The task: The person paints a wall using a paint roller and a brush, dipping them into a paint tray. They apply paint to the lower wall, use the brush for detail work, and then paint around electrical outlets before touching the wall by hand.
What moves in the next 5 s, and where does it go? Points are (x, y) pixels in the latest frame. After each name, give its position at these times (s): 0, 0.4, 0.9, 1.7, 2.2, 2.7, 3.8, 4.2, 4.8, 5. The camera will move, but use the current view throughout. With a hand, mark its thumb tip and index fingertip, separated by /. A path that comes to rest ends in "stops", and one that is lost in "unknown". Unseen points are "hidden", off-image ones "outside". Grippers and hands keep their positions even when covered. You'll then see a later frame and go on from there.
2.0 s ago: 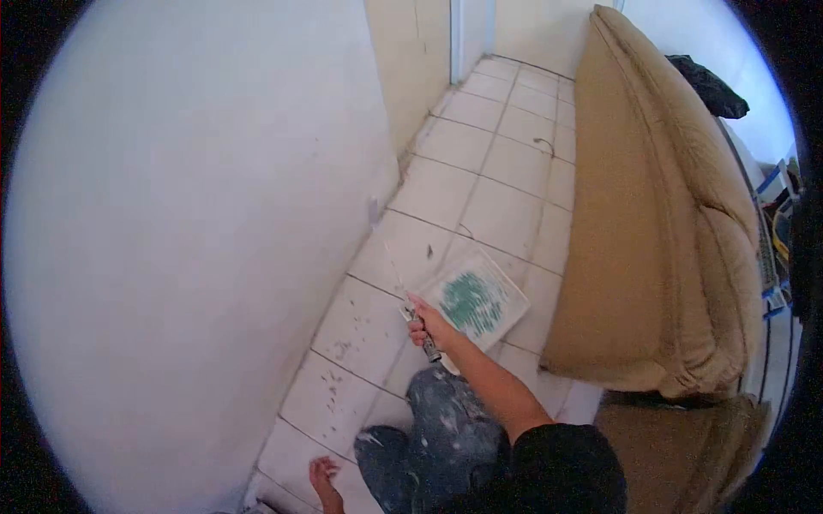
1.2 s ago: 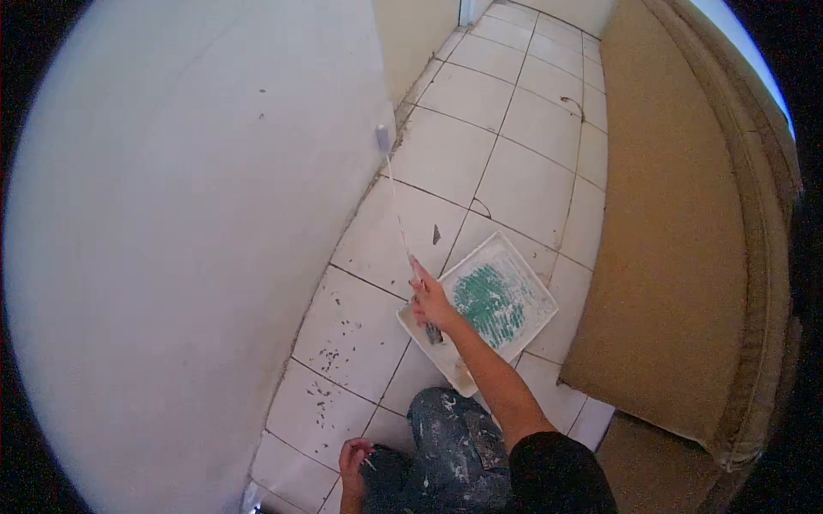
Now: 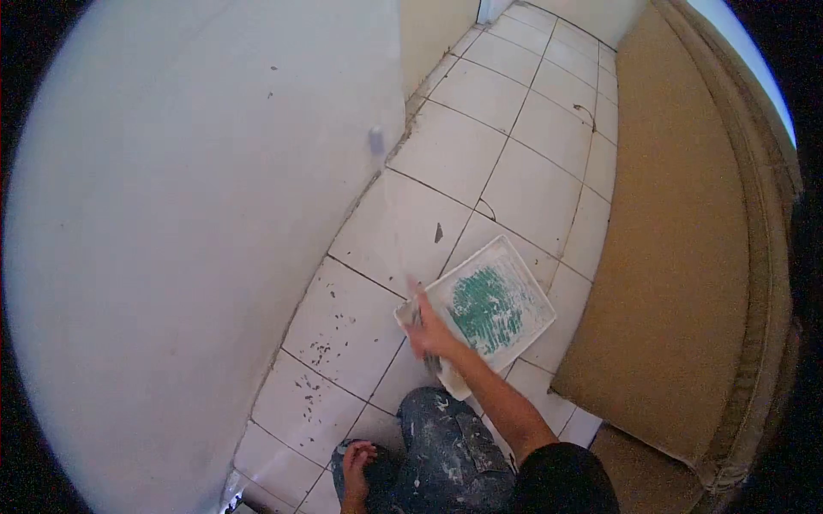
long-handled mini paint roller: (401, 251) (384, 265) (360, 345) (390, 266) (383, 275) (352, 349) (377, 254) (322, 397) (385, 257) (401, 181)
left hand: (365, 452)/(368, 446) (363, 449)/(367, 444) (355, 450)/(357, 444) (356, 464)/(358, 456) (335, 454)/(341, 448) (341, 450)/(347, 444) (347, 456)/(350, 448) stops
right hand: (408, 332)/(413, 286) (397, 365)/(401, 321) (393, 440)/(393, 396) (394, 340)/(403, 298) (397, 370)/(402, 326) (400, 435)/(391, 395) (374, 350)/(392, 292) (394, 477)/(380, 441) (418, 360)/(416, 330) (398, 280)/(404, 237)

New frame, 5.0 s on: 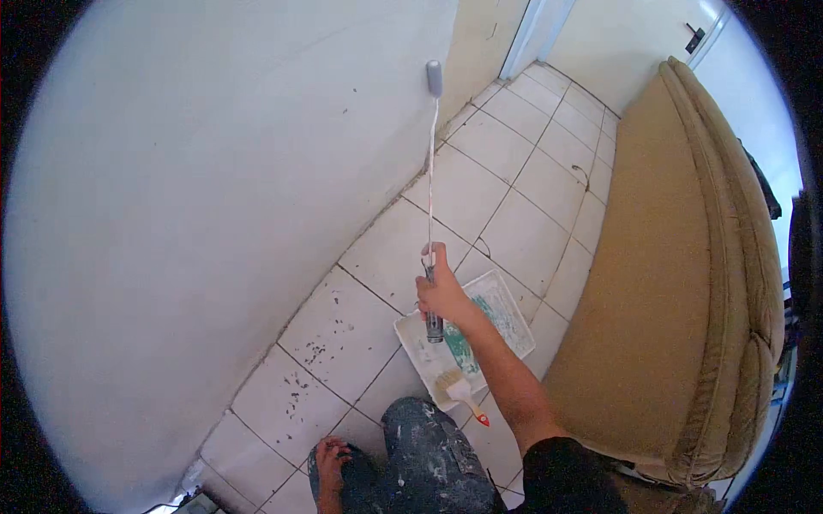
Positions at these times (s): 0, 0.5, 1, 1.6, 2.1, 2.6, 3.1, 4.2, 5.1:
long-handled mini paint roller: (431, 206) (416, 235) (474, 292) (596, 408) hidden (734, 416) (551, 402) (531, 352) (531, 352)
wide white paintbrush: (459, 391) (459, 391) (459, 391) (459, 391) (459, 391) (459, 391) (459, 391) (466, 388) (452, 374)
left hand: (335, 446)/(336, 440) (340, 446)/(339, 440) (338, 476)/(339, 467) outside outside (346, 481)/(334, 468) (385, 480)/(342, 466) (347, 473)/(335, 467) (352, 473)/(341, 471)
right hand: (416, 284)/(425, 251) (405, 323)/(418, 283) (473, 379)/(474, 372) outside/(590, 499) (717, 484)/(739, 453) (689, 486)/(723, 469) (590, 427)/(592, 409) (478, 414)/(481, 392) (463, 375)/(470, 372)

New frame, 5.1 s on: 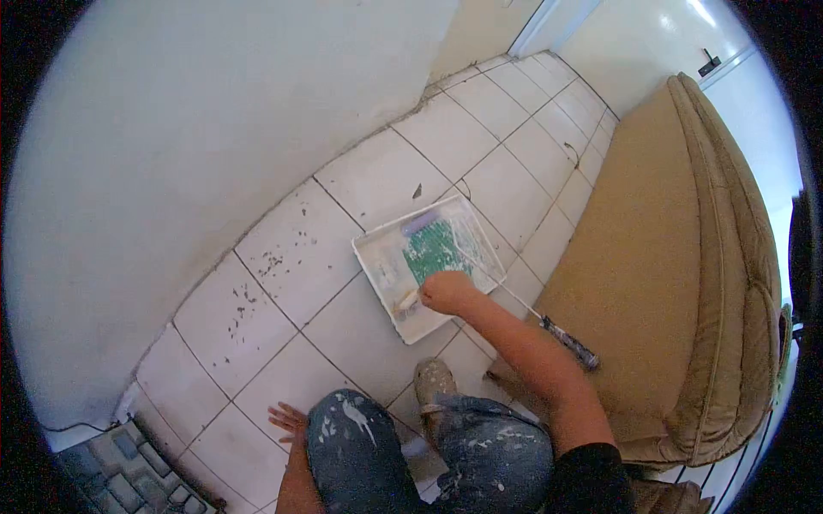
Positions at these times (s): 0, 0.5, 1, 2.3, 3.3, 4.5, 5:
wide white paintbrush: (414, 297) (480, 147) outside outside outside outside outside
left hand: (290, 413)/(278, 406) (336, 383)/(339, 371) (496, 355)/(328, 284) (418, 84)/(393, 72) (495, 500)/(477, 504) (369, 338)/(308, 263) (392, 305)/(335, 262)
right hand: (426, 298)/(435, 297) (552, 169)/(525, 164) outside outside outside outside outside

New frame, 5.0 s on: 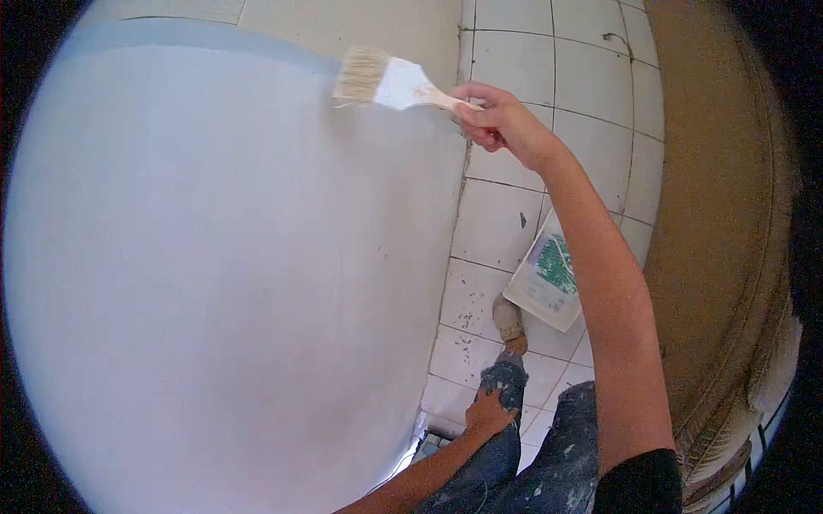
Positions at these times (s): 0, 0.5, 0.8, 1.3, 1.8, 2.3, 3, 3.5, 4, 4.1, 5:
wide white paintbrush: (405, 85) (445, 125) (345, 74) (426, 112) (316, 121) (109, 214) (120, 276) (307, 265) (309, 272) (337, 262) (352, 192)
left hand: (515, 413)/(496, 392) (514, 410)/(497, 388) (515, 411)/(498, 392) (512, 410)/(496, 390) (513, 415)/(497, 394) (515, 419)/(498, 399) (520, 440)/(486, 429) (521, 434)/(485, 422) (520, 434)/(486, 423) (524, 435)/(488, 425) (517, 423)/(485, 418)
right hand: (455, 107)/(447, 107) (466, 128)/(475, 128) (384, 82)/(395, 92) (430, 117)/(450, 117) (350, 130)/(370, 139) (172, 216)/(214, 215) (171, 304)/(215, 296) (338, 283)/(368, 281) (342, 296)/(357, 289) (373, 276)/(391, 271) (391, 211)/(427, 221)

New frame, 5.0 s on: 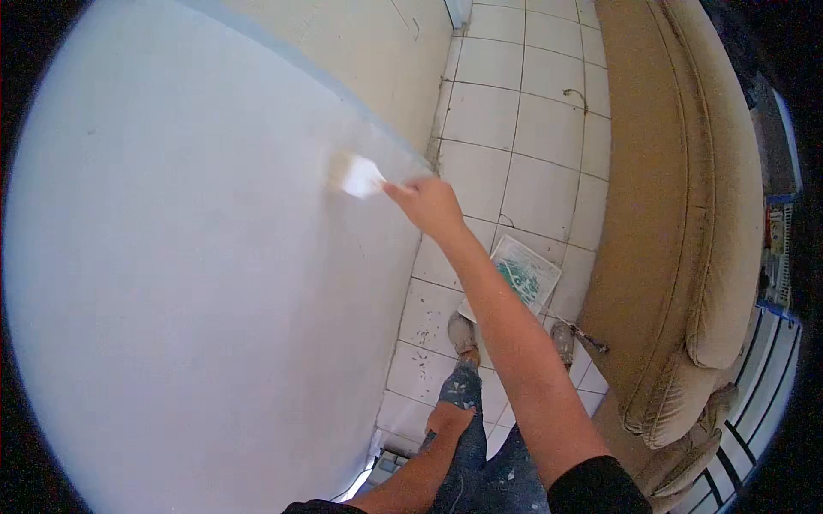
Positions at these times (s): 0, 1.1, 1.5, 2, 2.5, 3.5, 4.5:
wide white paintbrush: (363, 177) (292, 146) (279, 47) (276, 58) (274, 68) (258, 145) (297, 277)
left hand: (472, 410)/(442, 408) (472, 404)/(446, 403) (473, 398)/(447, 396) (472, 392)/(442, 384) (477, 388)/(445, 390) (473, 397)/(444, 398) (470, 405)/(441, 412)
right hand: (387, 191)/(407, 204) (322, 145)/(359, 164) (312, 59)/(329, 88) (375, 121)/(396, 136) (313, 71)/(338, 97) (300, 152)/(318, 180) (326, 290)/(348, 301)

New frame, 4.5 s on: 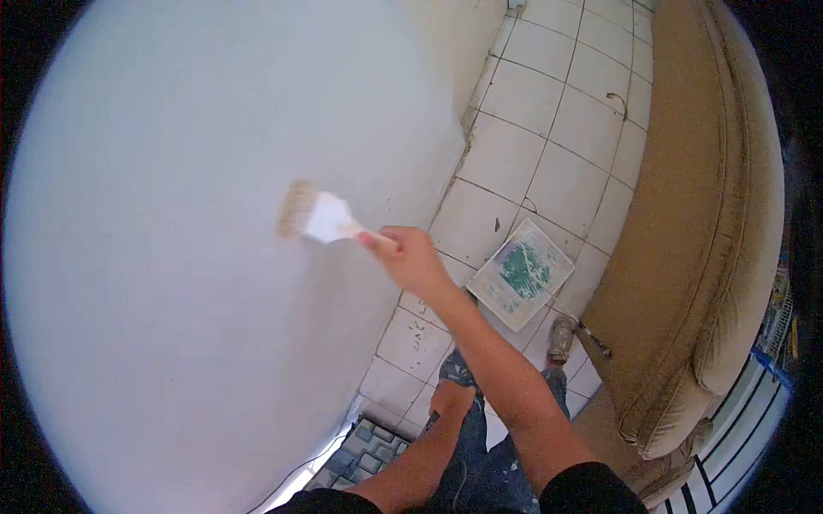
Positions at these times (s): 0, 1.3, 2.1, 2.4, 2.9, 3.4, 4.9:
wide white paintbrush: (329, 218) (366, 203) (310, 309) (325, 243) (295, 207) (246, 325) (293, 210)
right hand: (363, 238)/(382, 255) (390, 229)/(392, 207) (350, 315)/(345, 301) (369, 256)/(379, 250) (318, 261)/(334, 254) (287, 320)/(304, 309) (327, 266)/(339, 256)

